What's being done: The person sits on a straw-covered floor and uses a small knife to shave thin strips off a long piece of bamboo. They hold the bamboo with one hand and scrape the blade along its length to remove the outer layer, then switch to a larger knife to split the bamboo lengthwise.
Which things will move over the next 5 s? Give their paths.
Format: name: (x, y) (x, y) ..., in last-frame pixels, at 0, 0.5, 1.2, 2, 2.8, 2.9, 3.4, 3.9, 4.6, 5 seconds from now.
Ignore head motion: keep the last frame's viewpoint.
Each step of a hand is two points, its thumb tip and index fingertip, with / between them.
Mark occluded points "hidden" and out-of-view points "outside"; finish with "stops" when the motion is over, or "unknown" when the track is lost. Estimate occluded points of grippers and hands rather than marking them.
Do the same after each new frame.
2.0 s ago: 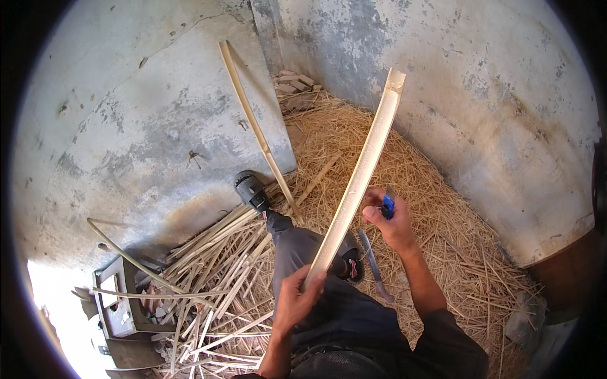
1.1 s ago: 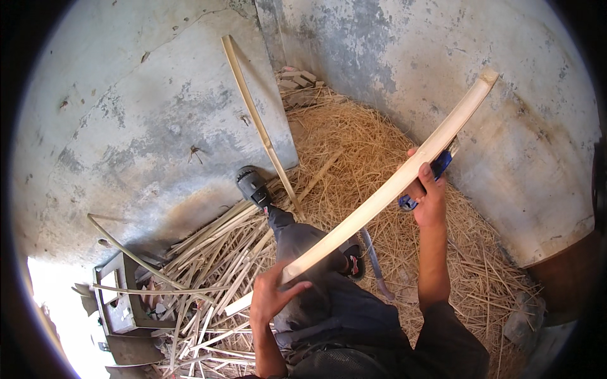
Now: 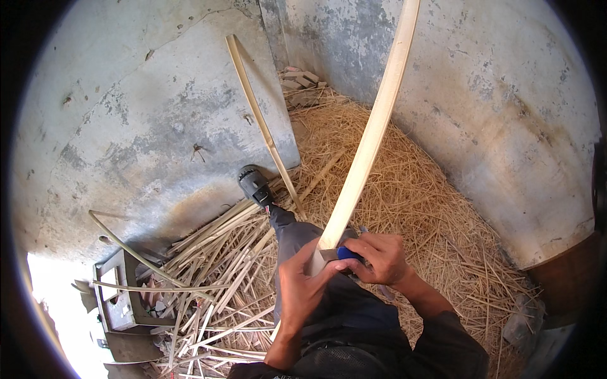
long split bamboo strip: (349, 197) (349, 203) (357, 195) (345, 201) (326, 222) (326, 224) (328, 235) (315, 232) (319, 234) (318, 223)
blue utility knife: (349, 253) (368, 226) (357, 241) (363, 219) (364, 172) (363, 166) (376, 134) (375, 144) (386, 153) (367, 192)
left hand: (344, 263)/(330, 241) (340, 259)/(328, 248) (338, 254)/(325, 245) (319, 279)/(309, 272) (301, 306)/(296, 304) (299, 309)/(296, 307) (302, 319)/(298, 317) (276, 313)/(273, 312) (274, 311)/(266, 302) (274, 303)/(264, 296)
right hand: (342, 261)/(348, 246) (357, 236)/(365, 221) (347, 247)/(355, 232) (354, 226)/(363, 213) (354, 175)/(361, 171) (355, 167)/(362, 160) (369, 134)/(374, 132) (368, 142)/(369, 140) (399, 139)/(382, 148) (356, 191)/(349, 192)

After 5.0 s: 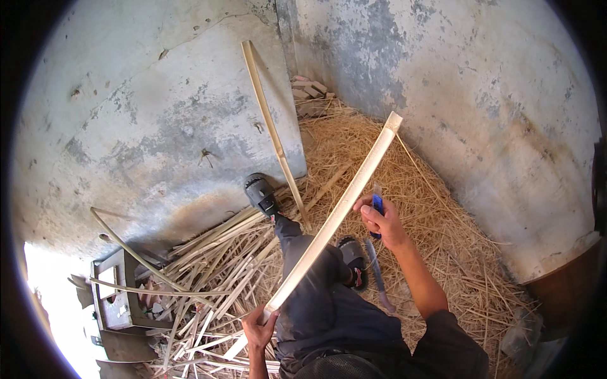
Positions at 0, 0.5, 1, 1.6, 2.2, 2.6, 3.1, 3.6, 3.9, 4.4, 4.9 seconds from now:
long split bamboo strip: (324, 235) (326, 244) (318, 243) (324, 208) (381, 205) (377, 206) (361, 204) (357, 203) (358, 203) (354, 201) (363, 230)
blue utility knife: (377, 207) (415, 156) (418, 158) (410, 201) (395, 222) (394, 222) (355, 262) (351, 260) (356, 253) (352, 254) (413, 181)
left hand: (277, 313)/(267, 305) (271, 315)/(261, 306) (263, 318)/(253, 309) (292, 290)/(279, 282) (341, 285)/(330, 269) (349, 285)/(347, 281) (342, 277)/(341, 277) (339, 267)/(337, 266) (335, 265)/(334, 271) (329, 270)/(327, 278) (324, 309)/(317, 316)
right hand: (366, 205)/(359, 205) (404, 154)/(404, 145) (410, 158)/(402, 148) (391, 201)/(387, 187) (372, 224)/(364, 201) (379, 219)/(378, 198) (351, 271)/(354, 253) (349, 268)/(352, 252) (352, 261)/(355, 245) (347, 262)/(353, 247) (405, 180)/(408, 174)

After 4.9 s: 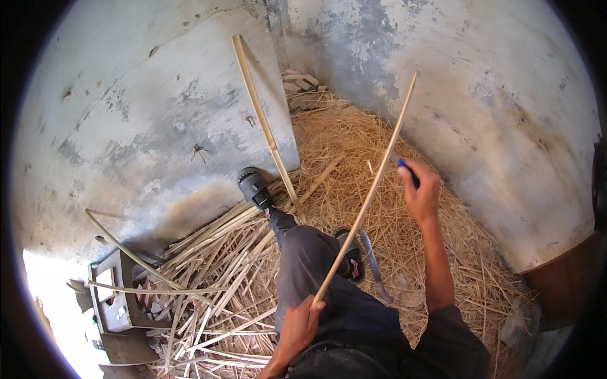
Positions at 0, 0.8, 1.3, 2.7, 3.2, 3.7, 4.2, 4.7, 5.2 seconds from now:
long split bamboo strip: (358, 221) (335, 190) (348, 187) (322, 168) (282, 170) (280, 172) (273, 170) (249, 184) (285, 175)
blue utility knife: (407, 171) (384, 211) (372, 229) (386, 221) (394, 237) (398, 239) (395, 239) (385, 236) (421, 200)
left hand: (321, 301)/(315, 308) (300, 266)/(319, 291) (309, 265)/(328, 294) (319, 281)/(314, 274) (298, 288)/(294, 292) (298, 297)/(296, 298) (294, 296)/(292, 296) (275, 290)/(276, 293) (292, 280)/(284, 280)
right hand: (399, 169)/(402, 163) (375, 214)/(363, 204) (355, 235)/(347, 223) (382, 215)/(367, 207) (391, 226)/(380, 221) (393, 232)/(384, 225) (386, 235)/(381, 228) (376, 234)/(372, 227) (412, 200)/(405, 191)

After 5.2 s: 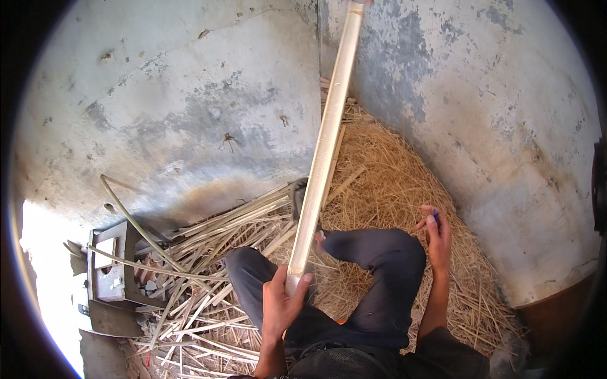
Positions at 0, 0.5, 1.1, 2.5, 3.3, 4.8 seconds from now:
long split bamboo strip: (319, 175) (361, 171) (385, 160) (399, 184) (389, 185) (382, 222)
blue utility knife: (436, 219) (429, 208) (399, 157) (413, 205) (391, 237) (368, 272)
left hand: (309, 276)/(300, 276) (335, 262)/(330, 262) (369, 186)/(376, 204) (379, 219)/(386, 240) (369, 256)/(364, 257) (366, 278)/(362, 282)
right hand: (428, 218)/(424, 209) (413, 208)/(406, 187) (387, 152)/(378, 151) (395, 205)/(389, 191) (383, 245)/(388, 230) (363, 279)/(369, 266)

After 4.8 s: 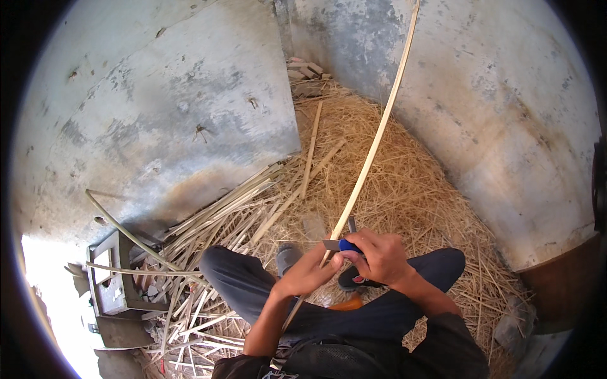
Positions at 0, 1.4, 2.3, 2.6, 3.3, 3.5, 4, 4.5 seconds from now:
long split bamboo strip: (357, 191) (360, 222) (373, 200) (382, 199) (372, 196) (364, 194) (375, 201) (365, 207)
blue utility knife: (349, 246) (408, 187) (376, 244) (392, 234) (381, 239) (378, 241) (368, 243) (368, 237)
left hand: (346, 253)/(344, 257) (329, 287)/(324, 284) (346, 269)/(335, 263) (345, 276)/(338, 269) (326, 256)/(342, 270) (327, 255)/(340, 264) (335, 257)/(334, 256) (335, 261)/(328, 262)
right hand: (344, 254)/(349, 240) (401, 189)/(405, 186) (362, 252)/(364, 234) (374, 233)/(371, 223) (368, 244)/(367, 232) (369, 246)/(373, 233) (357, 251)/(365, 235) (360, 244)/(368, 230)

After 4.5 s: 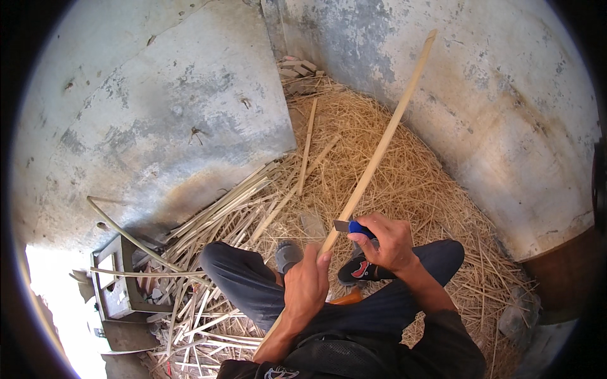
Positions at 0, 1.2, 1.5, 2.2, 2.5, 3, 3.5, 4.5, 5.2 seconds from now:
long split bamboo strip: (355, 199) (354, 202) (361, 201) (359, 193) (359, 193) (354, 193) (355, 189) (350, 210) (365, 203)
blue utility knife: (358, 228) (391, 178) (392, 193) (383, 200) (353, 239) (346, 238) (345, 237) (420, 175) (395, 194)
left hand: (326, 254)/(320, 255) (305, 267)/(320, 291) (310, 263)/(327, 288) (321, 251)/(335, 262) (331, 249)/(334, 251) (332, 244)/(332, 249) (329, 245)/(330, 250) (312, 273)/(320, 290) (315, 254)/(347, 265)
right hand: (350, 236)/(358, 222) (390, 178)/(380, 176) (374, 194)/(370, 191) (379, 207)/(372, 202) (346, 247)/(352, 230) (340, 247)/(347, 231) (341, 243)/(347, 229) (414, 172)/(412, 173) (373, 194)/(369, 196)

